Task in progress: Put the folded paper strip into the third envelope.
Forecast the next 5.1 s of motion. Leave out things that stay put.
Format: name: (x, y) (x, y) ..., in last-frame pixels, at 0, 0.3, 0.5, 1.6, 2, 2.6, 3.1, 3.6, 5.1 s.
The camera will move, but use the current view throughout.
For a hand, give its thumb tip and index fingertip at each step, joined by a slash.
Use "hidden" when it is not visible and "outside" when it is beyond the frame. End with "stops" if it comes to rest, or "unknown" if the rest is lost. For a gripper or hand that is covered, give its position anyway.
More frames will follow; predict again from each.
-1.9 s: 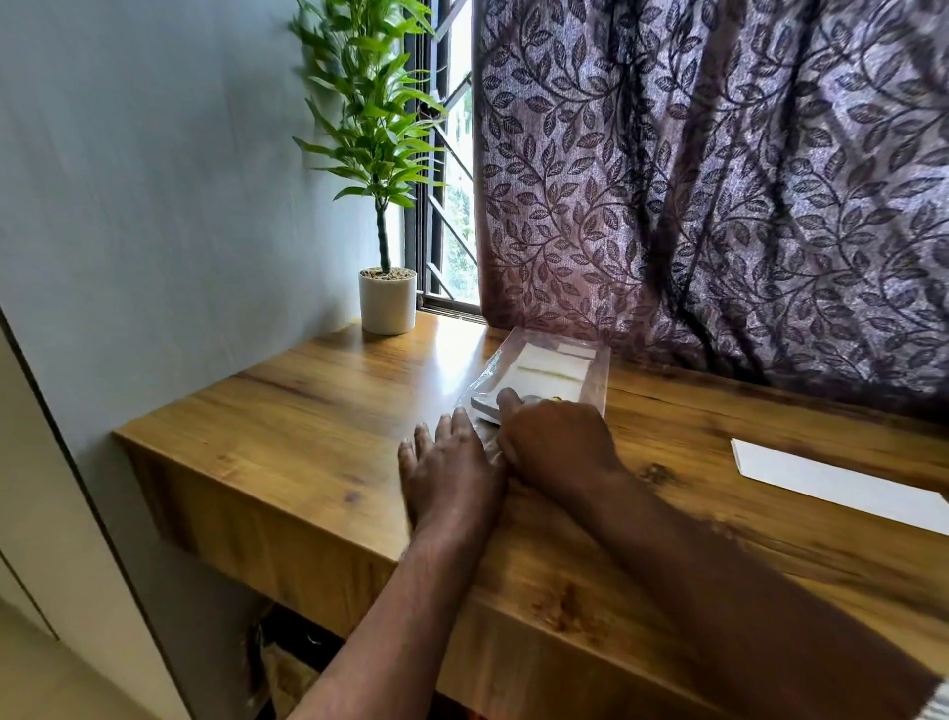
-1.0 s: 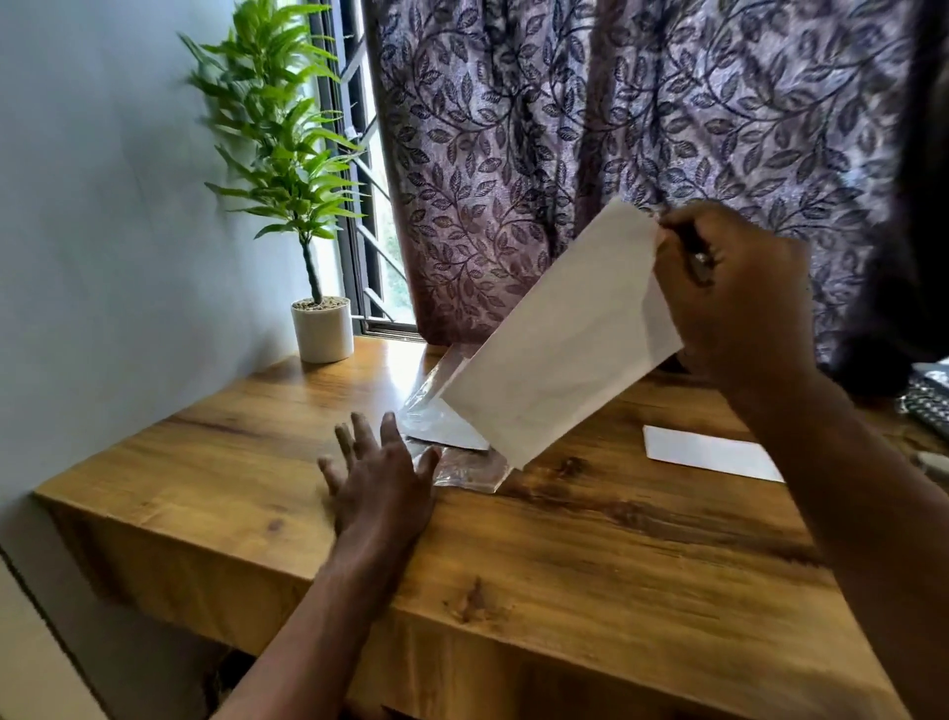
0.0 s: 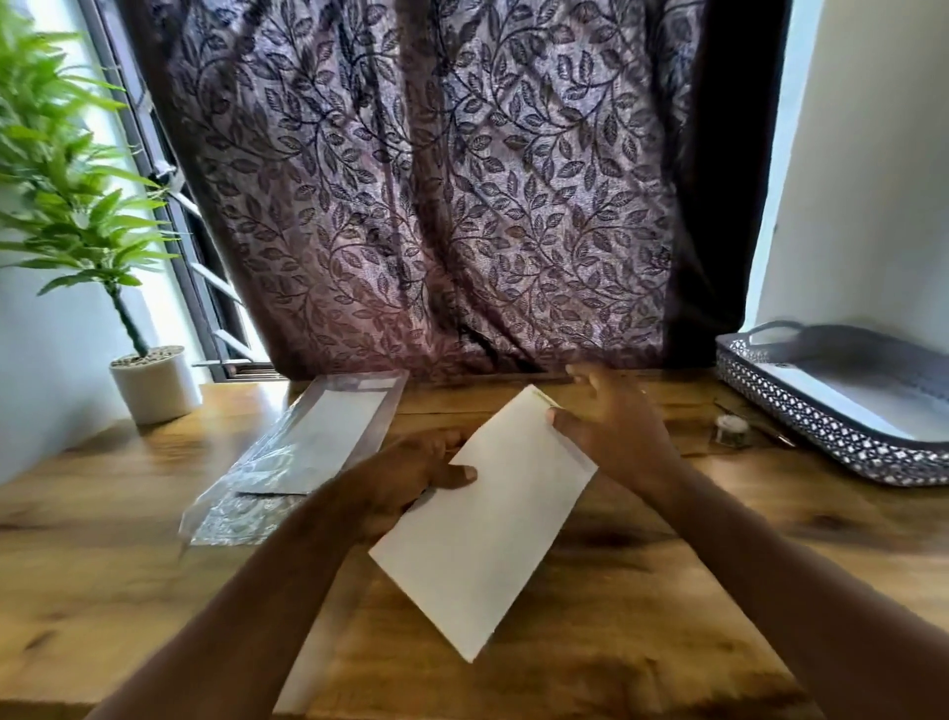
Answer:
white envelope with yellow-edged flap: (483, 520) (502, 520) (502, 510) (520, 510) (516, 528) (520, 531) (524, 537) (526, 541) (509, 422)
left hand: (481, 471)/(495, 446) (497, 474)/(510, 452) (491, 468)/(487, 460) (557, 408)/(546, 433) (560, 418)/(567, 423) (561, 428)/(566, 437) (567, 441)/(572, 442) (572, 442)/(578, 443) (546, 461)/(543, 359)
right hand: (548, 413)/(566, 374) (586, 432)/(579, 402) (603, 430)/(590, 405) (596, 418)/(591, 409) (592, 428)/(593, 413) (587, 411)/(595, 432) (581, 465)/(586, 471) (575, 468)/(561, 475) (648, 360)/(617, 375)

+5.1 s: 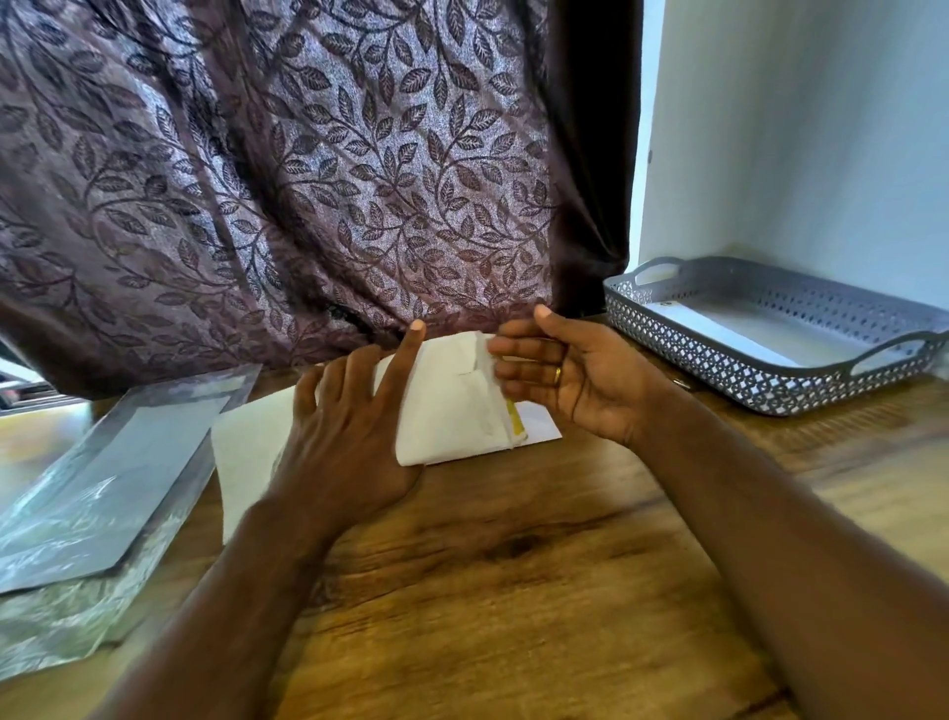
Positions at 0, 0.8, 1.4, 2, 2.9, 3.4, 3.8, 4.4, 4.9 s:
white envelope with yellow-edged flap: (371, 420) (337, 411) (308, 406) (351, 421) (358, 422) (364, 429) (366, 433) (398, 429) (439, 477)
folded white paper strip: (537, 426) (500, 416) (522, 306) (504, 371) hidden hidden hidden hidden hidden
left hand: (427, 459)/(404, 331) (405, 448)/(358, 323) (377, 434)/(317, 315) (424, 459)/(385, 334) (430, 465)/(391, 336) (432, 467)/(410, 340) (450, 476)/(408, 338) (435, 410)/(378, 323) (410, 414)/(391, 404)
right hand: (532, 316)/(500, 338) (544, 404)/(543, 386) (600, 298)/(600, 287) (529, 346)/(516, 347) (497, 375)/(469, 381) (469, 399)/(458, 411) (520, 332)/(515, 351) (485, 402)/(493, 375) (519, 383)/(520, 366)

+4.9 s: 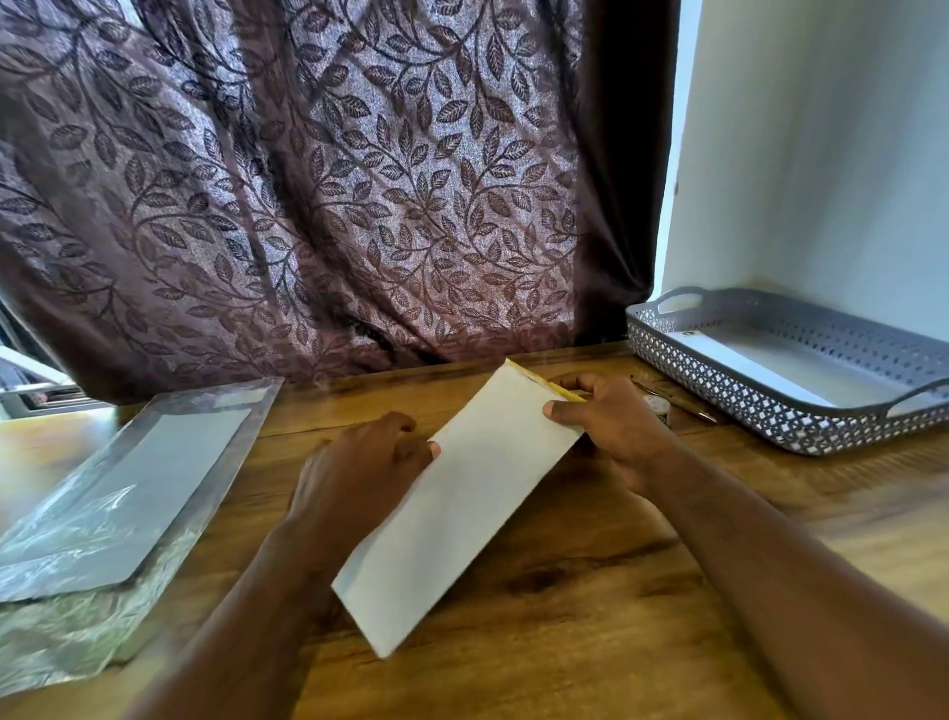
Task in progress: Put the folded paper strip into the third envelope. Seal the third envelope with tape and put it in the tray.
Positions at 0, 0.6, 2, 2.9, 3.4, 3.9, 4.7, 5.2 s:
white envelope with yellow-edged flap: (460, 502) (462, 579) (462, 606) (441, 585) (484, 528) (524, 476) (503, 517) (506, 522)
small printed tape roll: (657, 410) (657, 410) (657, 410) (657, 410) (657, 410) (657, 410) (657, 410) (638, 416)
left hand: (434, 437)/(414, 425) (456, 443)/(466, 443) (480, 459)/(474, 459) (461, 455)/(465, 451) unknown
right hand: (543, 409)/(545, 392) (500, 437)/(500, 425) (476, 481)/(472, 469) (492, 446)/(493, 449) (521, 385)/(492, 390) (527, 391)/(517, 403) (565, 417)/(566, 422) (638, 416)/(642, 409)

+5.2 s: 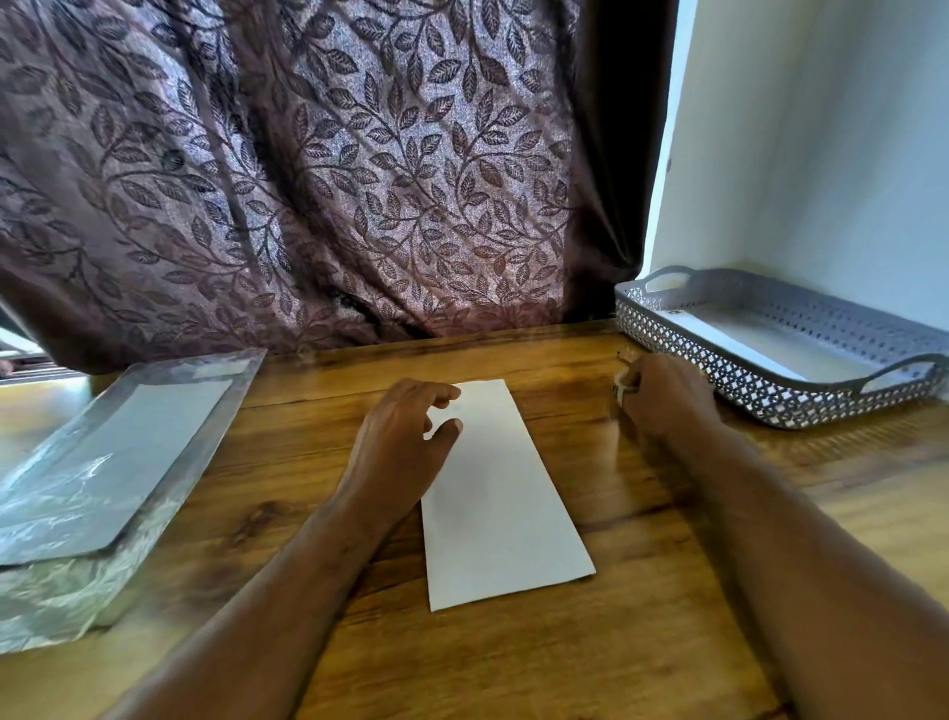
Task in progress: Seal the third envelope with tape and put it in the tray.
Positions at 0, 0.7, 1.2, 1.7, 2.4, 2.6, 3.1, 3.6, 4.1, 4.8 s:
small printed tape roll: (624, 389) (480, 409) (478, 412) (483, 407) (483, 407) (490, 412) (630, 378) (631, 383) stops
small piece of printed tape: hidden hidden hidden hidden (461, 396) (462, 398) (484, 405) (506, 426) (506, 439) (497, 418)
left hand: (459, 419)/(457, 385) (477, 422)/(469, 382) (465, 407)/(461, 393) (469, 416)/(461, 406) (445, 395)/(447, 398) (443, 393)/(446, 398) (466, 404)/(471, 403) (484, 436)/(491, 428) (489, 447)/(493, 434) (440, 410)/(450, 389)
right hand: (623, 390)/(628, 384) (489, 427)/(491, 413) (490, 426)/(483, 408) (480, 428)/(482, 417) (493, 424)/(494, 411) (499, 429)/(501, 415) (624, 378)/(644, 352) (567, 361)/(572, 376) (497, 427)/(513, 438) (484, 435)/(490, 435)

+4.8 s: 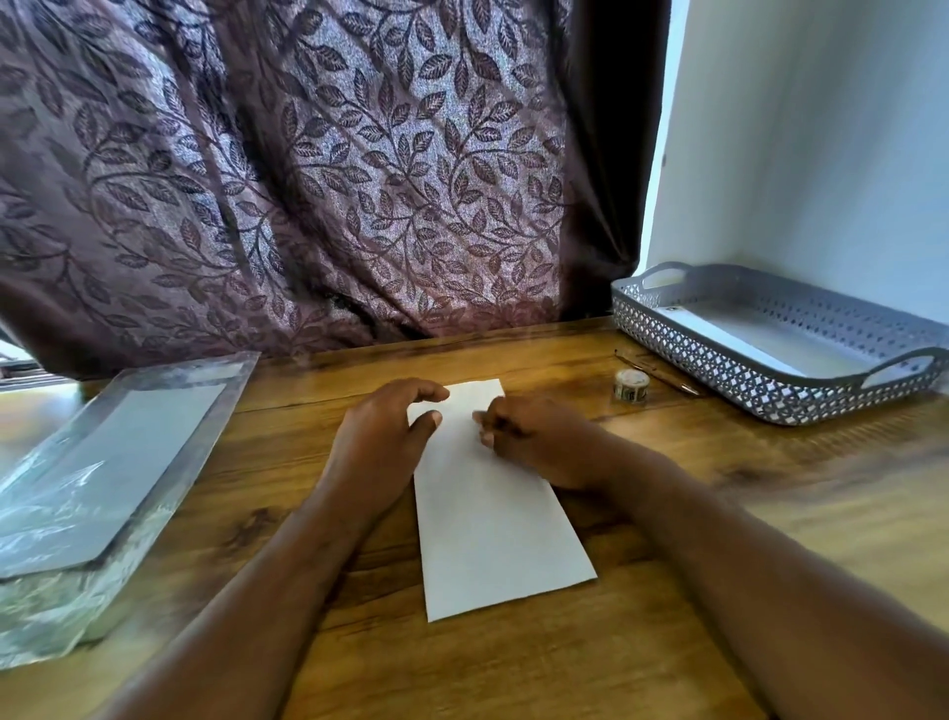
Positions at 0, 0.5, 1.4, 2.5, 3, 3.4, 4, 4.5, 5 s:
white envelope with yellow-edged flap: (489, 494) (493, 572) (506, 565) (506, 565) (506, 565) (506, 565) (516, 569) (483, 503) (481, 424)
small piece of printed tape: (494, 419) (486, 404) (458, 424) (472, 430) (467, 430) (469, 431) (468, 433) (424, 365) (449, 300)
left hand: (436, 411)/(446, 390) (471, 456)/(458, 421) (459, 446)/(448, 410) (463, 451)/(458, 421) (463, 458)/(459, 433) (468, 461)/(456, 419) (423, 444)/(408, 444) (365, 375)/(376, 392) (472, 419)/(472, 402)
right hand: (482, 435)/(487, 435) (491, 399)/(491, 413) (463, 422)/(492, 419) (469, 418)/(493, 406) (467, 426)/(491, 411) (502, 413)/(497, 414) (474, 493)/(478, 441) (501, 468)/(496, 432) (539, 423)/(537, 425)

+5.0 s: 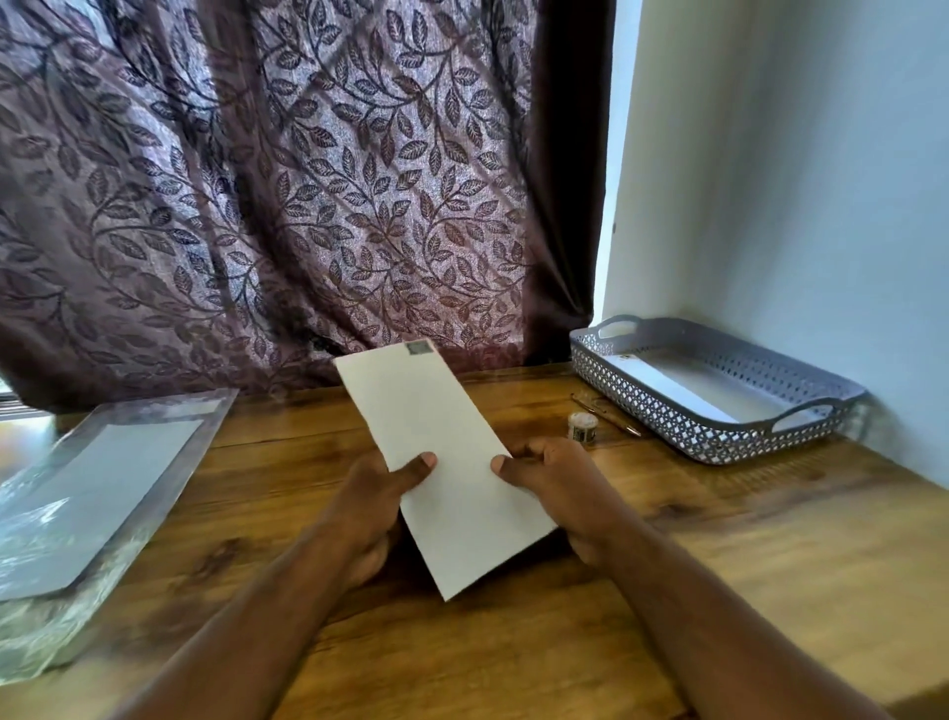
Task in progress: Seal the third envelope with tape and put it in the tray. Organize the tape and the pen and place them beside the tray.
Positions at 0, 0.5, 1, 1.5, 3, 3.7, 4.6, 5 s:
white envelope with yellow-edged flap: (442, 460) (576, 412) (724, 360) (680, 387) stops
small printed tape roll: (583, 428) (583, 428) (583, 428) (583, 428) (588, 420) (560, 430) (702, 483) (722, 495)
small piece of printed tape: (418, 347) (538, 332) (689, 305) (634, 353) stops
slim brown pen: (607, 416) (607, 416) (607, 416) (607, 416) (587, 401) (608, 454) (799, 477) (793, 466)
left hand: (433, 455)/(435, 440) (524, 432)/(537, 443) (660, 447)/(654, 447) (652, 450)/(655, 450) (591, 418)/(579, 397) (588, 431)/(568, 416) (730, 508)/(714, 474) (756, 523)/(731, 483)
right hand: (493, 459)/(492, 461) (661, 435)/(648, 443) (813, 367)/(791, 363) (745, 386)/(752, 376) (608, 420)/(600, 410) (637, 471)/(635, 456) (820, 480)/(810, 468) (818, 460)/(801, 447)

